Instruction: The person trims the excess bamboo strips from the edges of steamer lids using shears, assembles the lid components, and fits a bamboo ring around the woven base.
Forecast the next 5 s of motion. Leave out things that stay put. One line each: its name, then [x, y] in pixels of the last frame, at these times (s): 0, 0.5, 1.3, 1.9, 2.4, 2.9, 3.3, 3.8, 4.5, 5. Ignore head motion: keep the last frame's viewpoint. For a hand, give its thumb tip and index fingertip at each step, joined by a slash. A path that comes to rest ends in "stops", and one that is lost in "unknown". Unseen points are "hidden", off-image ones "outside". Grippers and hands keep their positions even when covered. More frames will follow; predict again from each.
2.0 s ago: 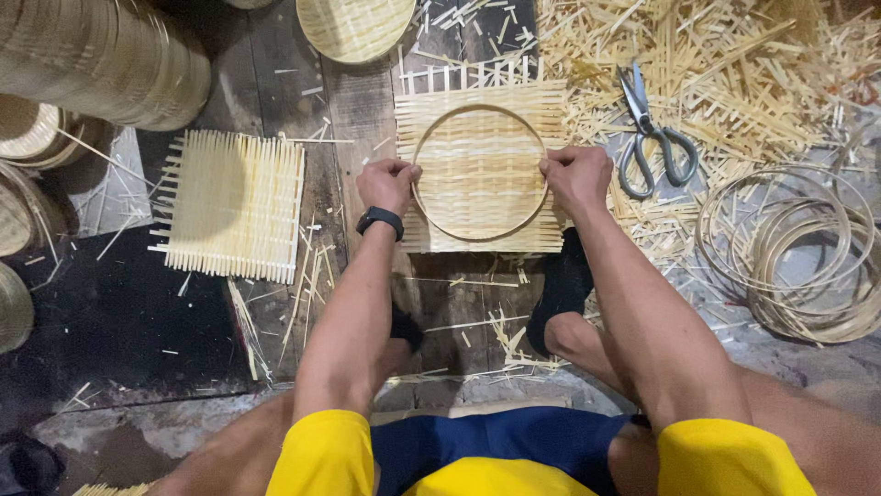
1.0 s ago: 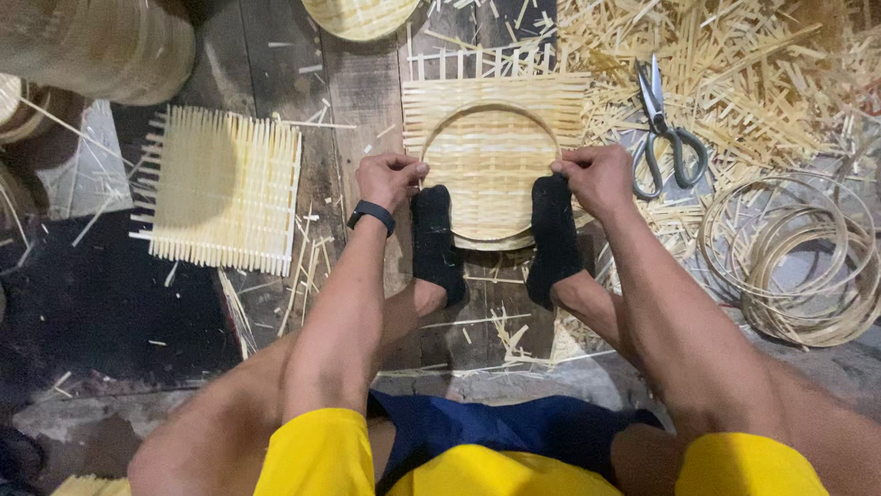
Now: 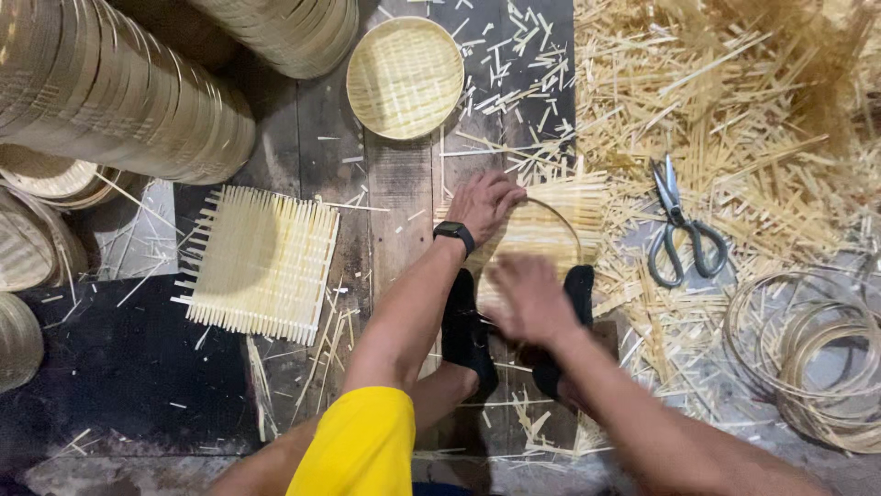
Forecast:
woven bamboo mat: [530, 245] [517, 263] [527, 248] [505, 295] [525, 275] [532, 276] [534, 276] [538, 273] stops
bamboo ring: [520, 259] [517, 263] [527, 249] [506, 295] [526, 276] [533, 277] [535, 277] [539, 274] stops
round wooden mold with handle: hidden hidden hidden [498, 291] [529, 279] [532, 275] [536, 274] [540, 272] [546, 273] [546, 277]
metal shears: [677, 219] [677, 219] [677, 219] [677, 241] [676, 301] [601, 259] [607, 254] [622, 253] stops
left hand: [522, 193]/[520, 192] [520, 186]/[506, 203] [535, 221]/[512, 191] [455, 316]/[472, 291] [554, 321]/[552, 256] [570, 298]/[535, 246] [555, 300]/[554, 263] [550, 319]/[567, 281] [567, 301]/[553, 232] [551, 322]/[579, 252]
right hand: [495, 297]/[504, 256] [539, 192]/[543, 226] [785, 331]/[798, 330] [673, 292]/[698, 273] [654, 317]/[674, 328] [612, 283]/[642, 271] [627, 275]/[655, 272] [628, 268]/[654, 262] [630, 268]/[657, 266] [620, 269]/[649, 263]

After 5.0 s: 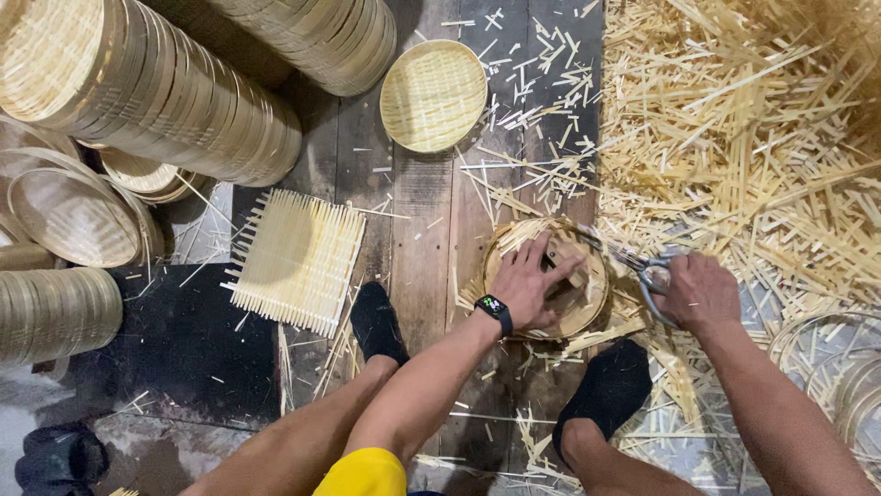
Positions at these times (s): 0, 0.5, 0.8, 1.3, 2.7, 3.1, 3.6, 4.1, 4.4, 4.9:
woven bamboo mat: [546, 278] [544, 273] [545, 275] [543, 280] [546, 289] [536, 289] [535, 284] [551, 303] [546, 302] [537, 299]
bamboo ring: [546, 278] [544, 273] [545, 275] [543, 280] [546, 289] [536, 289] [535, 284] [551, 303] [546, 302] [537, 299]
round wooden mold with handle: [549, 277] [546, 274] [548, 275] [546, 281] [546, 289] [534, 289] [535, 287] [553, 304] [547, 304] [538, 300]
metal shears: [640, 266] [611, 255] [629, 259] [613, 258] [628, 265] [615, 267] [667, 266] [711, 263] stops
left hand: [553, 323]/[583, 254] [583, 287]/[562, 239] [576, 302]/[571, 251] [558, 315]/[581, 269] [588, 308]/[579, 296] [587, 330]/[569, 315] [562, 259]/[559, 258] [579, 250]/[568, 244] [571, 238]/[562, 234] [491, 277]/[483, 274]
right hand: [636, 279]/[671, 276] [626, 283]/[671, 273] [632, 277]/[669, 272] [641, 278]/[666, 276] [637, 280]/[667, 263] [623, 285]/[659, 268] [671, 282]/[691, 293] [607, 293]/[608, 299] [603, 292]/[609, 298] [590, 312]/[595, 315]

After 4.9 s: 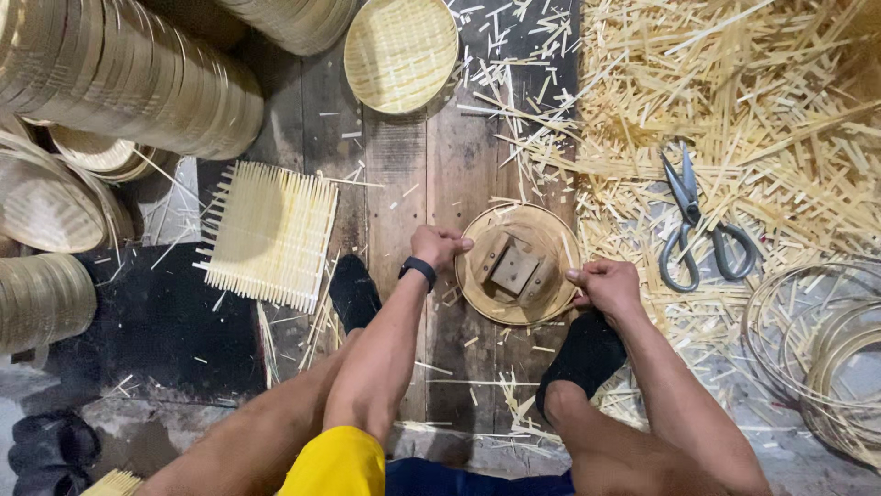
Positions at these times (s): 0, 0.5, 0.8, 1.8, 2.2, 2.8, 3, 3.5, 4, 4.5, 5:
woven bamboo mat: [518, 263] [534, 235] [524, 227] [488, 228] [447, 119] [388, 50] [385, 47] [386, 48] stops
bamboo ring: [518, 263] [534, 235] [524, 227] [488, 228] [447, 119] [388, 50] [385, 47] [386, 48] stops
round wooden mold with handle: [516, 265] [534, 235] [525, 230] [647, 270] [634, 273] [634, 270] [620, 271] [613, 276] [523, 223] [510, 227] [510, 227]
woven bamboo mat: [273, 234] [273, 234] [273, 234] [273, 234] [273, 234] [273, 234] [273, 234] [273, 234] [273, 234] [263, 229] [200, 171]
left hand: [470, 244]/[461, 240] [499, 274]/[509, 273] [482, 258]/[485, 255] [474, 220]/[466, 205] [433, 189]/[444, 180] [397, 128]/[407, 99] [394, 126]/[406, 97] [392, 118]/[406, 95] [461, 213]/[464, 203] [316, 246]/[281, 235] [214, 209]/[209, 213]
right hand: [570, 272]/[576, 275] [567, 269]/[565, 274] [578, 252]/[592, 248] [679, 284]/[660, 256] [664, 291]/[650, 266] [667, 288]/[656, 263] [654, 288]/[641, 263] [644, 290]/[631, 266] [570, 229]/[552, 219] [554, 263]/[541, 272] [589, 261]/[575, 265]

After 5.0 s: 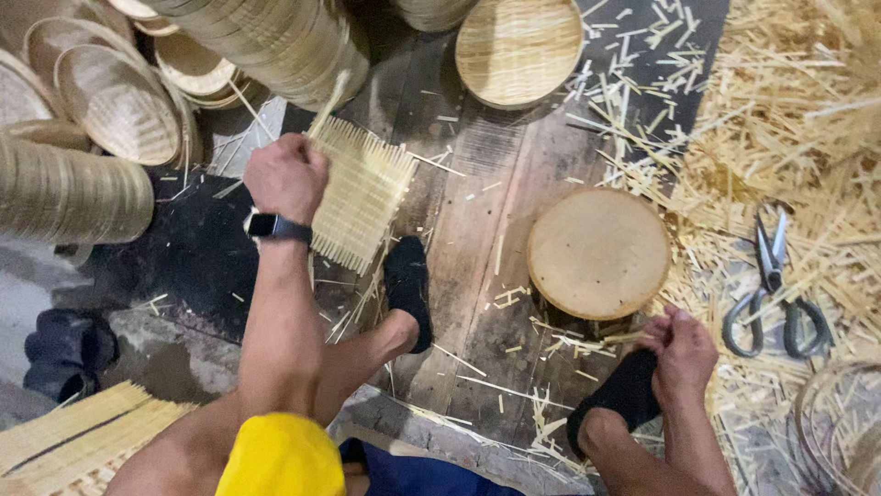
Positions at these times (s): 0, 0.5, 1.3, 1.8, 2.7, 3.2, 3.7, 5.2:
woven bamboo mat: [322, 117] [627, 250] [611, 250] [619, 244] stops
bamboo ring: hidden hidden hidden hidden [740, 359] hidden hidden [629, 246]
left hand: [327, 158]/[320, 161] [578, 302]/[581, 286] [545, 237]/[524, 215] [536, 209]/[507, 177] [735, 313]/[759, 307] [712, 325]/[706, 304] [542, 197]/[563, 207] [559, 220]/[553, 217]
right hand: [682, 308]/[659, 307] [682, 278]/[677, 279] outside outside [754, 388]/[797, 362] [603, 325]/[606, 316] unknown

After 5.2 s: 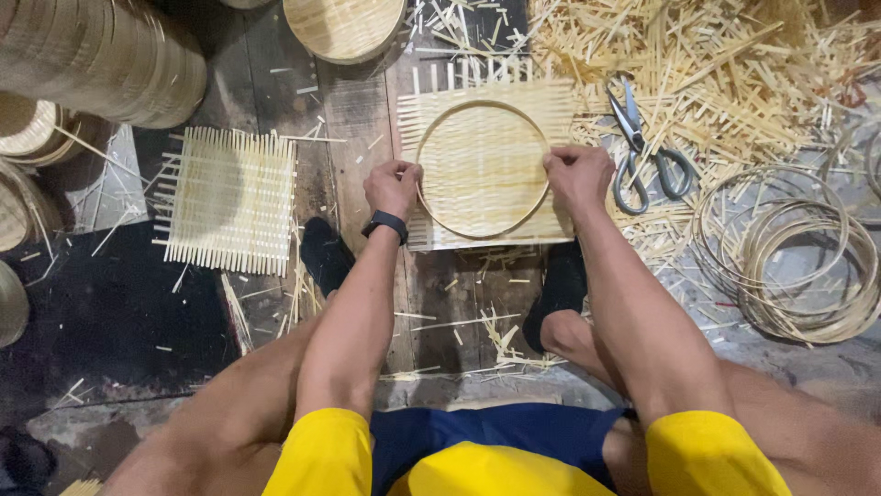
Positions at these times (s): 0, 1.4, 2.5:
woven bamboo mat: [485, 163] [485, 163] [492, 181]
left hand: [419, 169]/[414, 169] [437, 143]/[428, 127] [482, 107]/[476, 108]
right hand: [549, 158]/[557, 152] [479, 214]/[491, 156] [517, 93]/[506, 123]

